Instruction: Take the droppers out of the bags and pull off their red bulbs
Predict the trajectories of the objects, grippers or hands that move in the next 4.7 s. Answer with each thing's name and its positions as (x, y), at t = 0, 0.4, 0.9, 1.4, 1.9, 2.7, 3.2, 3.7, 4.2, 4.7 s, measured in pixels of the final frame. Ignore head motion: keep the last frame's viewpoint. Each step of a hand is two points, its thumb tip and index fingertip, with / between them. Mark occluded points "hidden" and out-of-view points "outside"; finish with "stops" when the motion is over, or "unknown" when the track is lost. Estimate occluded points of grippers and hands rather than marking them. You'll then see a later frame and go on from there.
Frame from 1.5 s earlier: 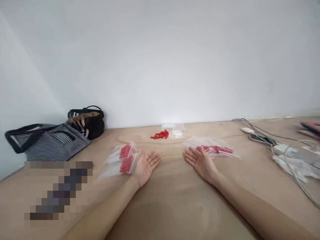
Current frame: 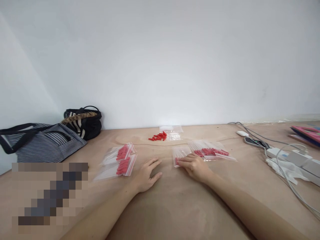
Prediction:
clear zip bag: (182, 155) (169, 160) (168, 160) (169, 159) (168, 159) (170, 160) (171, 159) (170, 159) (167, 166) (164, 169)
left hand: (160, 173)/(162, 162) (163, 172)/(166, 174) (168, 164)/(168, 172) (168, 164)/(168, 168) (169, 163)/(166, 169) (165, 169)/(167, 170) (164, 169)/(166, 171) (167, 172)/(168, 175) (165, 185)/(169, 171) (162, 178)/(166, 165)
right hand: (182, 165)/(176, 165) (170, 173)/(168, 173) (173, 168)/(172, 172) (168, 172)/(167, 172) (170, 168)/(169, 173) (170, 167)/(168, 171) (169, 168)/(168, 170) (171, 167)/(172, 171) (180, 170)/(175, 174) (176, 169)/(174, 166)

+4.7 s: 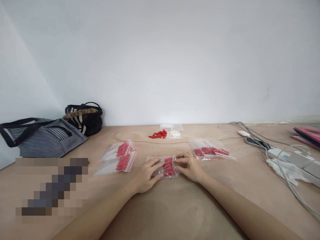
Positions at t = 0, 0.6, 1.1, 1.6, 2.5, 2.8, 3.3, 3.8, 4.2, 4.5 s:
clear zip bag: (162, 167) (163, 166) (162, 166) (162, 165) (161, 165) (160, 165) (161, 166) (157, 165) (154, 163) (156, 165)
dropper with red bulb: hidden hidden hidden hidden hidden hidden (177, 164) (186, 160) (191, 150) (184, 152)
dropper with red bulb: hidden hidden hidden hidden hidden hidden (178, 167) (186, 162) (192, 150) (186, 152)
left hand: (161, 175)/(165, 163) (160, 174)/(164, 163) (160, 173)/(164, 163) (160, 173)/(164, 164) (159, 172)/(162, 162) (159, 172)/(163, 162) (158, 172)/(161, 162) (154, 171)/(157, 162) (152, 168)/(154, 160) (153, 171)/(157, 162)
right hand: (175, 167)/(173, 164) (176, 166)/(174, 163) (172, 162)/(173, 169) (171, 163)/(174, 170) unknown

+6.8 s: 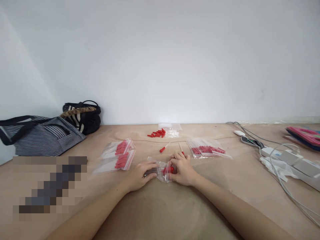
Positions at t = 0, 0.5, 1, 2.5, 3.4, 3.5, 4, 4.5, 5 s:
dropper with red bulb: (163, 149) (163, 149) (163, 149) (158, 141) (176, 154) (178, 155) stops
bunch of red-bulb droppers: (168, 170) (168, 169) (175, 168) (188, 150) (187, 152) stops
left hand: (155, 175)/(160, 166) (155, 175)/(160, 166) (155, 174)/(159, 166) (159, 141)/(158, 139) (177, 150)/(174, 147) (178, 153)/(176, 149) (160, 172)/(163, 165) (158, 184)/(163, 169) (149, 170)/(147, 166)
right hand: (167, 177)/(170, 170) (166, 176)/(167, 167) (172, 172)/(174, 172) (188, 150)/(188, 153) (186, 151)/(186, 152) (186, 151)/(186, 152) (187, 153)/(185, 155) (176, 172)/(167, 171) (190, 160)/(182, 156)

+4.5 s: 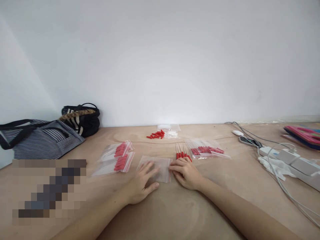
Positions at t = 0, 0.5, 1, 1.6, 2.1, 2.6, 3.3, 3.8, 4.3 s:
clear zip bag: (157, 169) (157, 167) (173, 173) hidden hidden hidden hidden hidden hidden
clear zip bag: (213, 150) (213, 150) (213, 150) (213, 149) (211, 149) (168, 211) (159, 167) (156, 163) (159, 161)
bunch of red-bulb droppers: hidden hidden hidden hidden hidden (174, 197) (160, 166) (162, 162) (163, 162)
left hand: (158, 186)/(162, 171) (148, 171)/(147, 167) (162, 170)/(163, 167) (158, 172)/(159, 168) (159, 172)/(160, 168) (155, 187)/(163, 178) (144, 167)/(156, 159) (164, 179)/(161, 177) (161, 170)/(162, 172)
right hand: (175, 173)/(167, 172) (189, 161)/(182, 157) (179, 164)/(176, 160) (204, 157)/(200, 151) (206, 146)/(204, 149) (177, 182)/(172, 186) (170, 179)/(165, 182) (171, 167)/(170, 169) (173, 172)/(166, 164)

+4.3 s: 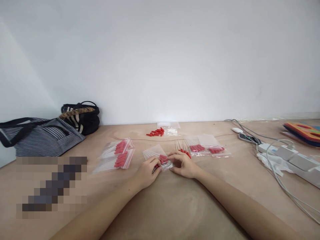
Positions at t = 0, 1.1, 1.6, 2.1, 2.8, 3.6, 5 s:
clear zip bag: (158, 158) (158, 156) (157, 156) (156, 155) (157, 155) (157, 155) (162, 166)
bunch of red-bulb droppers: (162, 159) (163, 159) (162, 158) (162, 158) (163, 158) (163, 159) (164, 166)
left hand: (160, 167)/(161, 169) (161, 167)/(161, 172) (163, 170)/(161, 171) (163, 166)/(160, 170) (160, 165)/(160, 169) (160, 164)/(159, 170) (155, 171)/(160, 165)
right hand: (172, 169)/(165, 161) (169, 165)/(168, 167) (168, 166)/(165, 169) (166, 167)/(166, 170) (165, 164)/(166, 169) (166, 165)/(166, 169) (172, 168)/(172, 167)

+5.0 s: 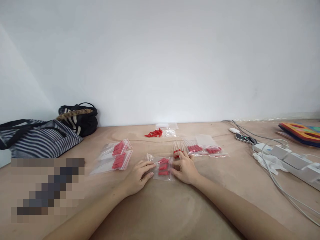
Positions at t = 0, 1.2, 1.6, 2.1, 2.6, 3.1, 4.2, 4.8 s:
bunch of red-bulb droppers: (162, 167) (161, 170) (164, 171) (166, 171) (167, 170) (175, 165) (185, 151) (184, 155)
left hand: (153, 172)/(158, 166) (152, 173)/(158, 166) (153, 174)/(157, 166) (153, 175)/(157, 166) (153, 174)/(156, 166) (151, 172)/(156, 168) (142, 168)/(149, 166) (146, 171)/(152, 166)
right hand: (170, 169)/(170, 168) (162, 177)/(161, 169) (160, 177)/(165, 169) (164, 179)/(165, 170) (165, 175)/(166, 169) (169, 169)/(168, 171) (184, 152)/(181, 154) (179, 157)/(179, 158)

